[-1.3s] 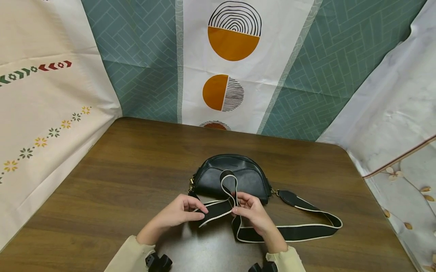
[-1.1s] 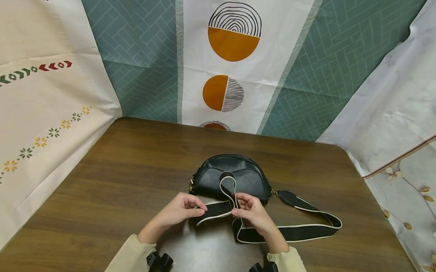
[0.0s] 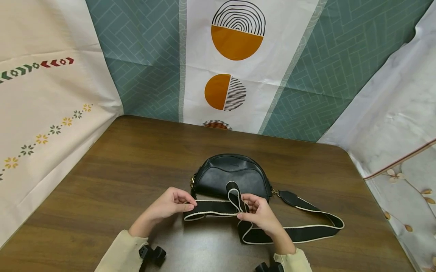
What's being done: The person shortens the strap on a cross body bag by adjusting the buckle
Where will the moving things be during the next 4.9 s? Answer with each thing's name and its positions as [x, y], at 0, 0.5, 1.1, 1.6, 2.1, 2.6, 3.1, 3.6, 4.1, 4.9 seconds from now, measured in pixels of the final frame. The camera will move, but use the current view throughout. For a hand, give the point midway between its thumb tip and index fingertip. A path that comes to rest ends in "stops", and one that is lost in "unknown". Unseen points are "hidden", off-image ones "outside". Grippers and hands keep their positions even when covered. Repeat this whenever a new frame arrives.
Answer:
black bag strap with white edges and buckle: [236, 209] [233, 209] [232, 208] [236, 207] [239, 208] [238, 208] [239, 208] [244, 207] stops
left hand: [193, 208] [202, 208] [204, 210] [195, 209] [194, 209] [201, 209] [198, 208] [189, 203] [194, 205] [184, 203]
right hand: [236, 208] [233, 207] [232, 207] [237, 207] [239, 208] [238, 207] [239, 208] [245, 208] stops

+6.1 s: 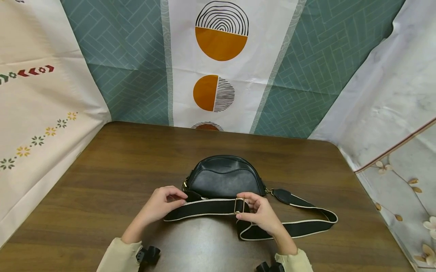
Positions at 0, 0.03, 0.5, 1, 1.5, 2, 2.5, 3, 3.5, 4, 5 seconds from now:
black bag strap with white edges and buckle: [237, 206] [237, 206] [236, 207] [232, 208] [229, 209] [227, 211] [227, 211] [226, 211] [224, 209] [226, 213] [222, 211]
left hand: [183, 201] [184, 201] [193, 202] [204, 206] [219, 209] [226, 212] [228, 212] [231, 214] [228, 212] [230, 216] [226, 214]
right hand: [236, 207] [235, 207] [234, 207] [235, 210] [235, 214] [234, 216] [232, 212] [232, 213] [233, 214] [229, 213] [232, 216]

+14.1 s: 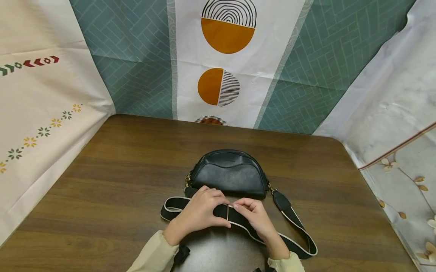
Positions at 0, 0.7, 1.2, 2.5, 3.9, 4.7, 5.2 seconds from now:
black bag strap with white edges and buckle: [227, 213] [228, 212] [228, 212] [230, 206] [229, 205] [234, 204] [234, 203]
left hand: [228, 217] [230, 217] [232, 216] [229, 209] [207, 198] [205, 212] [201, 216]

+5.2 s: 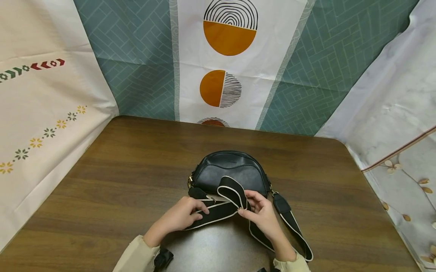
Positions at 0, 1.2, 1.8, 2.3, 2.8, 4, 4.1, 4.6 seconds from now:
black bag strap with white edges and buckle: [236, 204] [241, 204] [244, 202] [244, 203] [242, 203] [245, 203] stops
left hand: [203, 216] [178, 200] [166, 199] [177, 205] [188, 208] [168, 204] [166, 204] [164, 199]
right hand: [238, 204] [244, 209] [248, 206] [249, 204] [247, 202] [249, 203] stops

